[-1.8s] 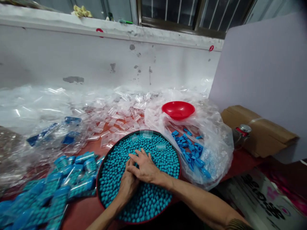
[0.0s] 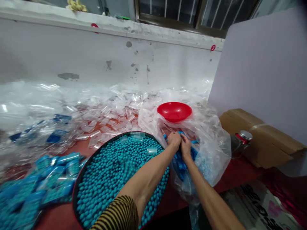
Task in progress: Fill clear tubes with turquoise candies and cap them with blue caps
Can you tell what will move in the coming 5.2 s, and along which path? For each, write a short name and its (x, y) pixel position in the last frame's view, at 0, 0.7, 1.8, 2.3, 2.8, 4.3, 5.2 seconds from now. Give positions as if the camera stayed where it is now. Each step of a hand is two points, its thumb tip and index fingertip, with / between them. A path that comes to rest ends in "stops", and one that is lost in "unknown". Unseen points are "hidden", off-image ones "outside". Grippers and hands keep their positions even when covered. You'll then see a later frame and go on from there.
handful of blue caps: (179, 151) (154, 150) (145, 160) stops
clear tube of turquoise candies: hidden hidden (130, 171) (131, 170) (120, 174) (120, 187) (116, 191)
blue cap: hidden hidden hidden hidden (140, 162) (121, 179) (118, 184)
left hand: (182, 135)/(179, 133) (152, 144)/(153, 140) (132, 180)/(132, 172) (133, 179)/(133, 173) (120, 176)/(121, 173) (122, 184)/(128, 173) (122, 189)/(123, 180)
right hand: (182, 138)/(181, 133) (159, 144)/(153, 139) (151, 181)/(148, 175) (145, 186)/(142, 171) (141, 166)/(138, 157) (128, 179)/(122, 174) (126, 190)/(116, 181)

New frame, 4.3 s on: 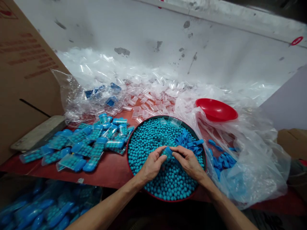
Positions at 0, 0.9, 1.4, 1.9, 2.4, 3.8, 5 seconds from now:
clear tube of turquoise candies: hidden hidden hidden hidden hidden (164, 145) (160, 156)
left hand: (169, 155)/(170, 148) (168, 159)/(167, 153) (169, 160)/(168, 152) (170, 160)/(169, 152) (170, 158)/(169, 146) (162, 150)/(162, 137) (165, 155)/(165, 151)
right hand: (174, 153)/(168, 147) (171, 161)/(164, 151) (172, 160)/(164, 155) (176, 152)/(178, 146) (161, 183)/(169, 144) (171, 151)/(168, 143) (176, 148)/(177, 147)

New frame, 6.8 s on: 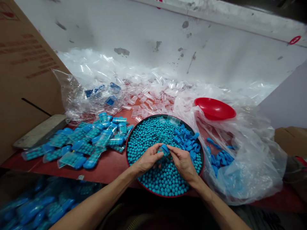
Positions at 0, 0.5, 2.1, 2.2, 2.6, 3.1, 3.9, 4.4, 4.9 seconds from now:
clear tube of turquoise candies: (162, 154) (161, 156) (130, 140) (113, 132) (112, 144) (110, 161) stops
blue cap: (165, 149) (162, 151) (131, 136) (114, 128) (114, 139) (113, 154) stops
clear tube of turquoise candies: hidden hidden hidden hidden (156, 142) (163, 145) (163, 148) (163, 153) (164, 150)
blue cap: hidden hidden hidden hidden hidden (172, 142) (166, 143) stops
left hand: (166, 154)/(168, 148) (164, 154)/(164, 148) (134, 139)/(134, 132) (117, 133)/(115, 124) (153, 142)/(153, 138) (165, 147)/(165, 144) (167, 148)/(168, 143) (166, 149)/(166, 144) (167, 150)/(166, 140)
right hand: (171, 151)/(164, 147) (168, 155)/(162, 152) (171, 152)/(171, 142) (177, 145)/(177, 140) (174, 140)/(174, 138) (174, 145)/(169, 140) (171, 145)/(166, 141) (171, 153)/(165, 146) (170, 150)/(168, 145)

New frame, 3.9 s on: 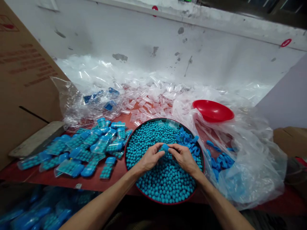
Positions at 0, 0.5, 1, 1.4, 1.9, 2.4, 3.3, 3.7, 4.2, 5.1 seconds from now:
clear tube of turquoise candies: (162, 153) (163, 157) (164, 155) (164, 162) (135, 151) hidden hidden hidden hidden hidden
blue cap: (165, 148) (164, 151) (166, 150) (163, 153) (137, 145) hidden hidden hidden hidden hidden
blue cap: hidden hidden hidden hidden hidden hidden hidden (180, 134) (167, 149) (163, 151)
left hand: (166, 153)/(168, 147) (166, 153)/(166, 148) (167, 154)/(166, 144) (167, 157)/(167, 152) (138, 148)/(140, 141) unknown
right hand: (170, 149)/(165, 145) (171, 158)/(164, 150) (169, 155)/(167, 150) (159, 173)/(163, 149) (162, 158)/(161, 142) (166, 144)/(166, 138) (177, 142)/(178, 139) (179, 139)/(178, 139) (170, 151)/(166, 150) (171, 158)/(164, 152)

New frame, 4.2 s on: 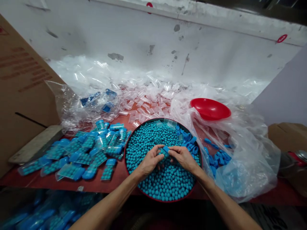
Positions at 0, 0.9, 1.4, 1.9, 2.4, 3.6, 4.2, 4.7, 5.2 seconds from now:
clear tube of turquoise candies: (162, 155) (161, 157) (163, 155) (166, 159) (160, 161) hidden hidden hidden hidden
blue cap: (166, 149) (161, 151) (164, 149) (165, 150) (158, 153) hidden hidden hidden hidden
clear tube of turquoise candies: hidden (159, 141) (159, 141) (159, 141) (159, 141) (161, 153) stops
blue cap: hidden hidden hidden hidden hidden hidden (170, 138) (166, 148) (163, 149)
left hand: (166, 155)/(166, 147) (166, 156)/(164, 150) (167, 155)/(165, 143) (169, 154)/(168, 147) (163, 156)/(161, 151) (165, 151)/(164, 151) (163, 149)/(164, 147) (166, 153)/(166, 147) (164, 152)/(164, 146)
right hand: (169, 152)/(164, 150) (169, 159)/(163, 153) (162, 167)/(164, 144) (161, 166)/(166, 145) (157, 175)/(162, 149) (169, 149)/(169, 150) (171, 142)/(170, 137) (169, 151)/(163, 148) (168, 154)/(162, 154)

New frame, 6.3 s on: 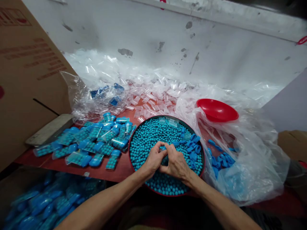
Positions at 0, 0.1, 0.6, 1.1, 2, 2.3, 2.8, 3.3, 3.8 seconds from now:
clear plastic tube: (173, 122) (173, 122) (173, 122) (173, 122) (172, 140) (171, 140) (172, 141) (173, 141) hidden
clear plastic tube: (162, 121) (162, 121) (162, 121) (161, 120) (161, 142) (161, 142) (155, 147) (160, 152) (162, 155)
left hand: (170, 151)/(168, 149) (168, 151)/(167, 150) (105, 129)/(97, 120) (162, 125)/(167, 125) (161, 128)/(162, 128) (160, 126)/(163, 119) (156, 153)/(157, 150) (157, 157)/(162, 152) (162, 160)/(163, 153)
right hand: (160, 164)/(163, 145) (157, 165)/(161, 145) (177, 133)/(176, 128) (173, 133)/(171, 129) (176, 130)/(174, 130) (175, 139)/(173, 138) (164, 142)/(163, 138) (169, 153)/(167, 156) (171, 142)/(169, 141)

